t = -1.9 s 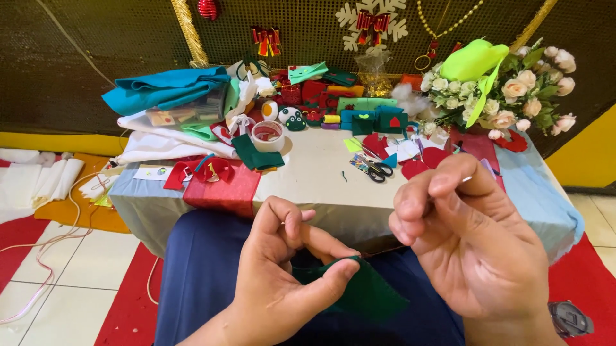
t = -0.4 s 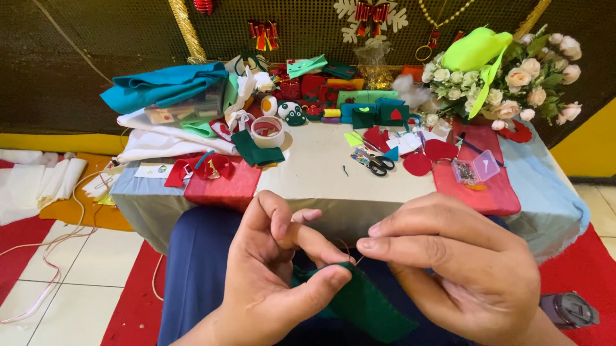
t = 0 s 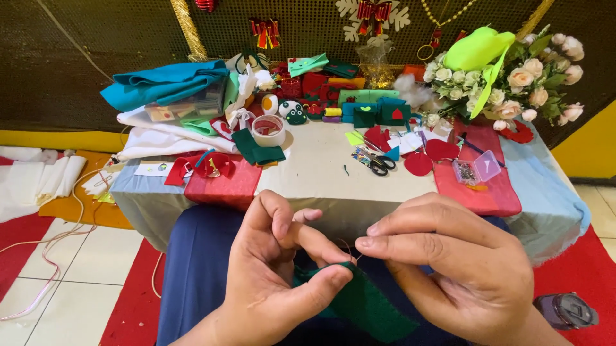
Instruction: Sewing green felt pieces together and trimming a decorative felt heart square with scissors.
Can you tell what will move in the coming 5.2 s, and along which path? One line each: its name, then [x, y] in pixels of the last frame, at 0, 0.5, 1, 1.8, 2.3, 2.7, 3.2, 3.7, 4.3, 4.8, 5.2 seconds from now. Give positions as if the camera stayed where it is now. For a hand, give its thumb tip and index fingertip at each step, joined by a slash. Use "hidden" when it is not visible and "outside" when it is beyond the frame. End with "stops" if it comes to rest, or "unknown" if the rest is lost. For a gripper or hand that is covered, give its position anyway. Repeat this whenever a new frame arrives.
dark green stitched felt rectangle: [364, 304] [364, 302] [359, 293] [364, 295] [361, 298] [364, 292] [369, 303] [362, 294] [363, 310] [368, 321] [364, 294]
left hand: [345, 274]/[290, 239] [348, 272]/[293, 238] [349, 257]/[299, 232] [355, 260]/[302, 238] [358, 264]/[304, 237] [353, 259]/[299, 236] [368, 272]/[315, 242] [349, 262]/[297, 238] [357, 276]/[309, 237] [366, 292]/[341, 226] [374, 275]/[373, 245]
right hand: [382, 250]/[363, 248] [373, 254]/[366, 247] [371, 252]/[357, 255] [453, 177]/[455, 178] [445, 155]/[444, 153] [477, 140]/[479, 134] [472, 146]/[475, 140] [469, 160]/[466, 160] [374, 248]/[431, 182] [417, 233]/[468, 174] [431, 231]/[461, 121]

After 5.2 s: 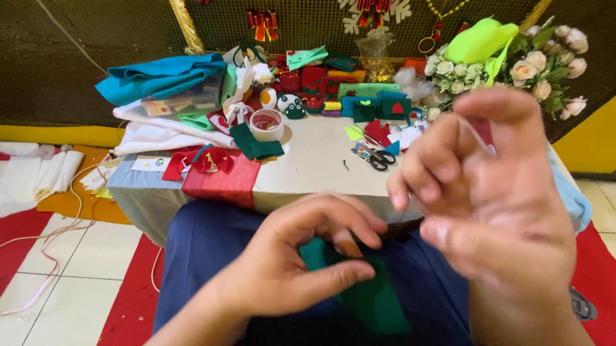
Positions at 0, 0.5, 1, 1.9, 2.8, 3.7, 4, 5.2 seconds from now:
dark green stitched felt rectangle: [364, 292] [332, 190] [330, 150] [327, 158] [328, 150] [326, 144] [324, 140] [321, 167]
black-handled scissors: [375, 158] [375, 158] [377, 180] [359, 173] [356, 167] [353, 160] [363, 165] [350, 133]
left hand: [374, 272]/[373, 241] [333, 164]/[339, 133] [323, 146]/[322, 122] [325, 151]/[333, 131] [326, 144]/[333, 129] [324, 139]/[330, 124] [321, 136]/[324, 120] [291, 123]/[293, 110]
right hand: [433, 228]/[466, 114] [366, 121]/[367, 106] [384, 188]/[388, 178] [356, 168]/[366, 175] [353, 166]/[364, 168] [350, 160]/[360, 161] [355, 168]/[369, 165] [338, 150]/[328, 152]

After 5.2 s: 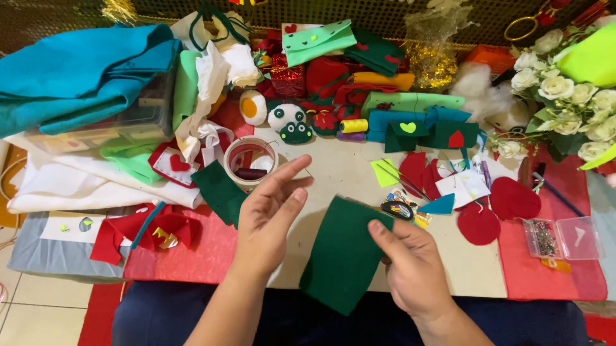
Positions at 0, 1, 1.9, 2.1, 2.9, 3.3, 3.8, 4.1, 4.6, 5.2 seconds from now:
dark green stitched felt rectangle: [346, 255] [365, 205] [371, 213] [363, 224] [346, 236] [357, 245] [368, 247] [372, 244] [357, 241] [357, 241]
left hand: [302, 193]/[303, 161] [322, 210]/[322, 216] [376, 250]/[369, 226] [342, 226]/[355, 211] [316, 241]/[327, 219] [332, 266]/[333, 233] [380, 282]/[370, 232] [371, 274]/[352, 219] [257, 189]/[227, 170] [205, 171]/[178, 159]
right hand: [374, 226]/[357, 225] [407, 228]/[402, 209] [363, 286]/[351, 247] [402, 257]/[409, 247] [368, 247]/[365, 215] [388, 252]/[383, 227] [372, 280]/[376, 231] [373, 278]/[397, 225] [397, 257]/[405, 214] [385, 261]/[393, 222]

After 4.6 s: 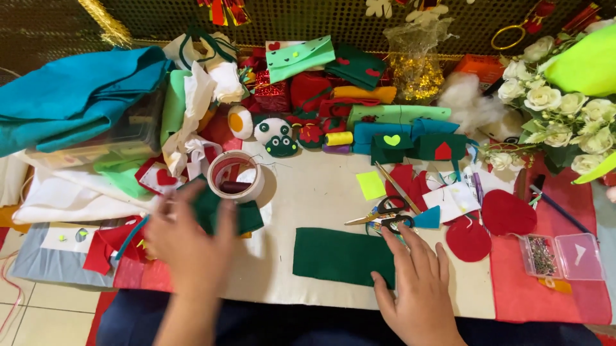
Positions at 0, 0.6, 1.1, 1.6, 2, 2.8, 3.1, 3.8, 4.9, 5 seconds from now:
dark green stitched felt rectangle: [346, 257] [346, 257] [346, 257] [346, 257] [346, 257] [346, 257] [346, 257] [331, 256] stops
red and white felt heart square: [160, 177] [141, 176] [349, 261] [335, 253] [332, 254] [332, 251] [329, 250] [331, 244] [359, 255] [362, 256]
left hand: [230, 203]/[201, 185] [175, 186]/[147, 175] [342, 285]/[340, 267] [309, 254]/[302, 241] [311, 251]/[302, 244] [373, 330]/[344, 244] [380, 335]/[351, 247] [356, 287]/[343, 241] [325, 264]/[336, 240] [324, 265]/[336, 246]
right hand: [377, 274]/[384, 230] [364, 278]/[372, 238] [357, 284]/[372, 243] [353, 262]/[371, 220] [352, 268]/[366, 233] [351, 271]/[361, 239] [367, 262]/[374, 236] [379, 263]/[372, 239] [326, 310]/[337, 237] [330, 305]/[358, 228]

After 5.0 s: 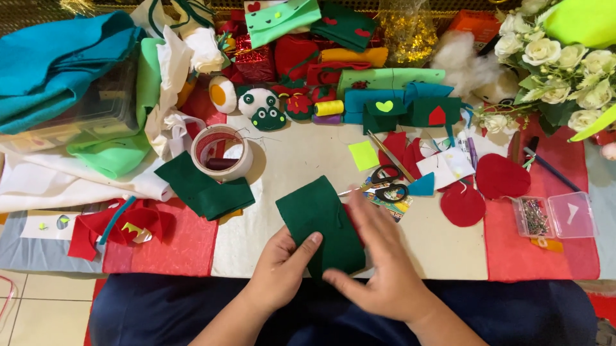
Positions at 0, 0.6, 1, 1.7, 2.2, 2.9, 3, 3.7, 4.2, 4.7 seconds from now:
dark green stitched felt rectangle: [321, 229] [318, 229] [318, 243] [330, 237] [326, 259] [330, 273] [331, 273] [326, 264] [340, 232] [316, 224]
red and white felt heart square: [354, 223] [351, 224] [340, 226] [330, 209] [330, 230] [331, 247] [331, 250] [330, 241] [337, 222] [314, 220]
left hand: [317, 236]/[329, 217] [311, 232]/[322, 211] [317, 237]/[319, 222] [311, 232]/[297, 238] [313, 237]/[325, 227] [327, 255]/[321, 256] [330, 259]/[315, 264] [318, 240]/[313, 227] [300, 223]/[270, 188] [292, 219]/[294, 208]
right hand: [325, 274]/[350, 196] [344, 252]/[376, 179] [343, 251]/[342, 238] [350, 239]/[359, 195] [349, 254]/[339, 227] [340, 254]/[345, 252] [338, 256]/[347, 257] [339, 253]/[348, 235] [357, 237]/[358, 232] [339, 270]/[350, 249]

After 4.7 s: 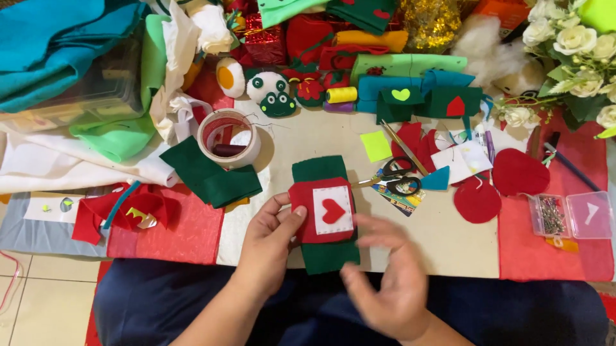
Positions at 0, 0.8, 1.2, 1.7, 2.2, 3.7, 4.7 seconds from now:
dark green stitched felt rectangle: [325, 215] [314, 211] [298, 197] stops
black-handled scissors: [390, 178] [390, 178] [390, 178] [390, 178] [392, 188] [347, 267] [348, 263]
red and white felt heart square: [322, 210] [306, 206] [320, 211] [339, 218] [319, 209] [306, 205] [315, 215]
left hand: [300, 209]/[302, 198] [296, 202]/[293, 176] [312, 236]/[328, 234] [324, 231]/[325, 214] [317, 225]/[316, 207] [309, 230]/[292, 193] [319, 239]/[303, 203]
right hand: [350, 263]/[362, 243] [323, 265]/[335, 218] [337, 254]/[352, 206] [368, 234]/[362, 218] [410, 197]/[398, 179] [330, 294]/[352, 290] [334, 286]/[352, 289]

